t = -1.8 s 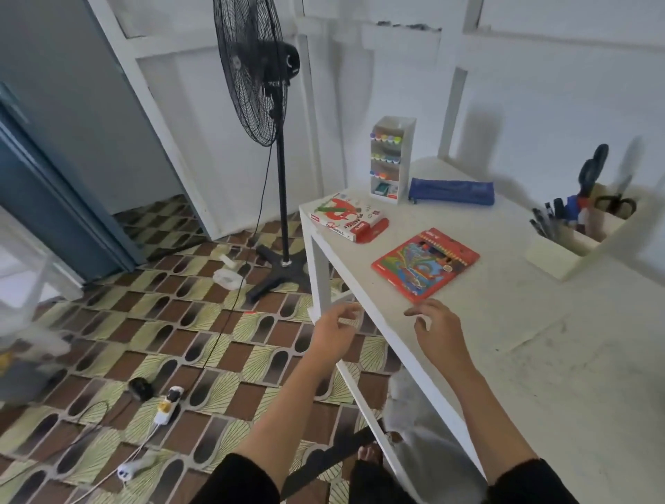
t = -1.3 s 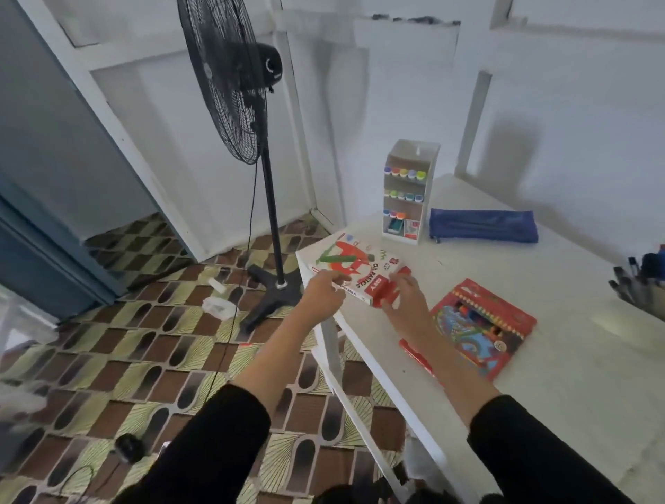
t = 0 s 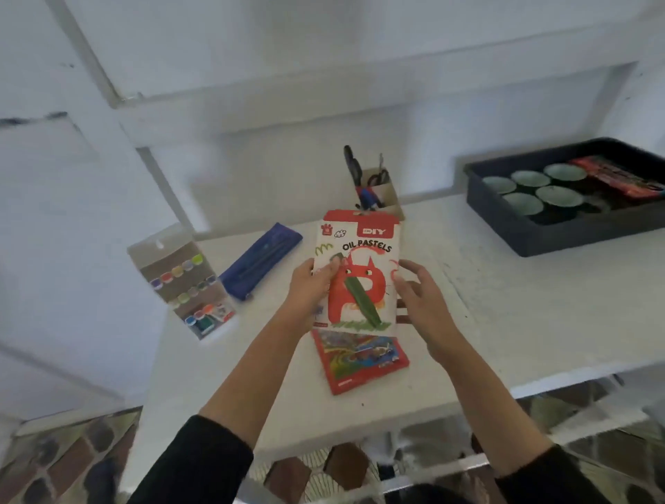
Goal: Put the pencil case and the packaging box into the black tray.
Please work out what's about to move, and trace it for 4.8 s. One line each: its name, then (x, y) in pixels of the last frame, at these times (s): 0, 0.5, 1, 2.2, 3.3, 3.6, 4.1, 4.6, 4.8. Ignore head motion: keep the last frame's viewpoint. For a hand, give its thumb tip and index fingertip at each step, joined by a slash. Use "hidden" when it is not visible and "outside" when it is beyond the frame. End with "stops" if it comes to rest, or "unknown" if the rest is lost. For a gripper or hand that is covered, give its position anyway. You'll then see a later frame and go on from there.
red and white oil pastels box: (356, 272) (575, 206) (616, 180) (622, 172) (622, 172) (622, 172) (622, 172) hidden hidden
red colored pencil boxes: (359, 351) (359, 351) (359, 351) (359, 351) (387, 299) (477, 219) (630, 170) stops
left hand: (343, 255)/(335, 259) (561, 196)/(559, 191) (624, 174)/(614, 174) (467, 197)/(483, 183) (371, 307)/(356, 291) (460, 232)/(451, 213) (616, 172)/(595, 168) (624, 175)/(608, 173) (635, 173)/(612, 173)
right hand: (392, 270)/(397, 260) (615, 203)/(630, 189) (658, 176)/(652, 169) (519, 217)/(503, 202) (415, 314)/(418, 286) (507, 230)/(512, 206) outside/(659, 159) (653, 177)/(643, 166) (649, 176)/(640, 166)

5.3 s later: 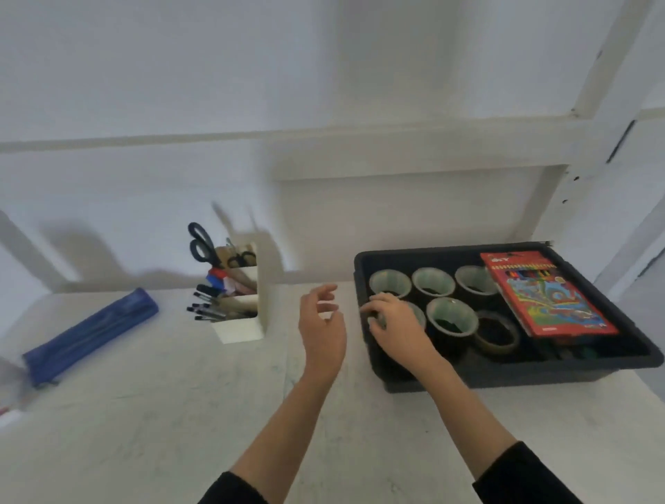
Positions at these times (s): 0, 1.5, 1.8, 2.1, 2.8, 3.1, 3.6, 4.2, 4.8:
blue pencil case: (90, 337) (136, 379) (178, 372) (303, 339) (482, 350) (451, 363) stops
beige pen holder with scissors: (236, 296) (236, 296) (236, 296) (236, 296) (236, 296) (236, 296) (236, 296) (251, 297) (312, 303)
left hand: (335, 310)/(336, 287) (40, 387)/(64, 380) (103, 377)/(115, 376) (252, 340)/(259, 333) (440, 340)/(431, 337) (385, 324)/(382, 329) (206, 352)/(210, 351) (234, 331)/(235, 344) (295, 346)/(297, 330)
right hand: (369, 316)/(360, 306) (143, 384)/(153, 335) (205, 362)/(203, 353) (349, 331)/(349, 319) (528, 352)/(517, 338) (449, 345)/(439, 334) (260, 367)/(266, 333) (250, 361)/(278, 309) (323, 371)/(341, 320)

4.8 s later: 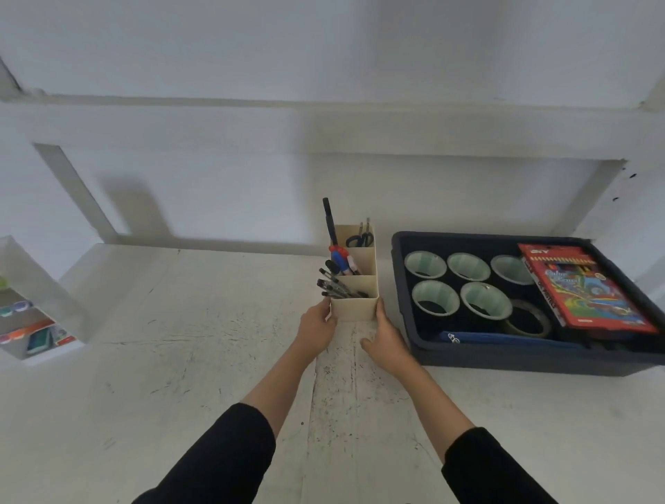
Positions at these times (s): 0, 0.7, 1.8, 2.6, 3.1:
white marker rack: (31, 304) (31, 304) (138, 269) (304, 265) (300, 266)
left hand: (337, 311)/(338, 298) (74, 382)/(66, 360) (86, 252)/(90, 238) (271, 252)/(273, 236) (270, 252)/(270, 237)
right hand: (360, 338)/(381, 293) (208, 356)/(188, 352) (93, 277)/(116, 240) (300, 270)/(314, 245) (297, 275)/(313, 247)

